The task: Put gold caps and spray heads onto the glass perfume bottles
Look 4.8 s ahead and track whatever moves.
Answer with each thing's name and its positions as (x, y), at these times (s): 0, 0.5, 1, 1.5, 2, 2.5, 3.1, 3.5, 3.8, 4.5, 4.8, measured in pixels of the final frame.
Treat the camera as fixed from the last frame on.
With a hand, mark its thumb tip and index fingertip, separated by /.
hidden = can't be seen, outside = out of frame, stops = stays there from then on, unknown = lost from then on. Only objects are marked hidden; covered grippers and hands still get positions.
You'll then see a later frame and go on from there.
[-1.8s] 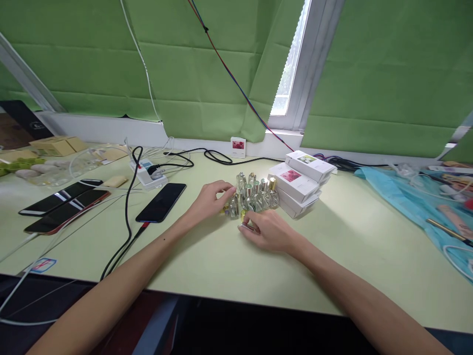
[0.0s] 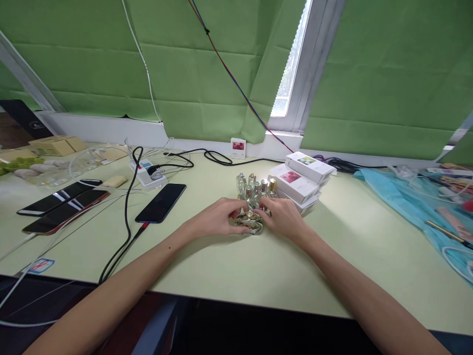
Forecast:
left hand: (251, 230)/(244, 221) (253, 230)/(241, 226) (251, 227)/(238, 220) (236, 196)/(238, 195) (240, 202)/(244, 204) (239, 202)/(237, 212) (233, 204)/(237, 211) (240, 194)/(244, 195) (247, 201)/(249, 203) (251, 206)/(251, 210) (251, 208)/(251, 212)
right hand: (255, 210)/(263, 213) (256, 209)/(263, 211) (257, 211)/(262, 210) (254, 206)/(264, 212) (256, 200)/(261, 210) (242, 221)/(249, 213) (242, 223)/(247, 214) (242, 223)/(246, 214) (242, 223)/(246, 214) (244, 222)/(249, 217) (246, 220)/(250, 219)

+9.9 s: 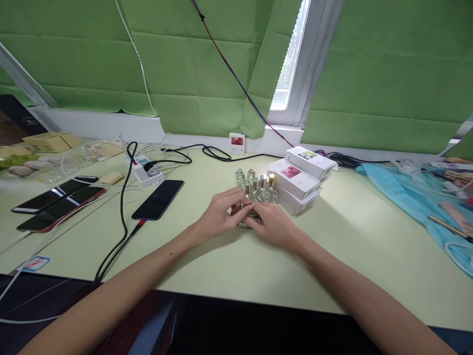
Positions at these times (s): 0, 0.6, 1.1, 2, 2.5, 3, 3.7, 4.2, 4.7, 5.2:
left hand: (251, 207)/(246, 213) (250, 207)/(246, 213) (250, 206)/(247, 213) (251, 207)/(250, 212) (252, 207)/(251, 212) (251, 207)/(252, 210) (252, 205)/(256, 206) (253, 205)/(245, 213) stops

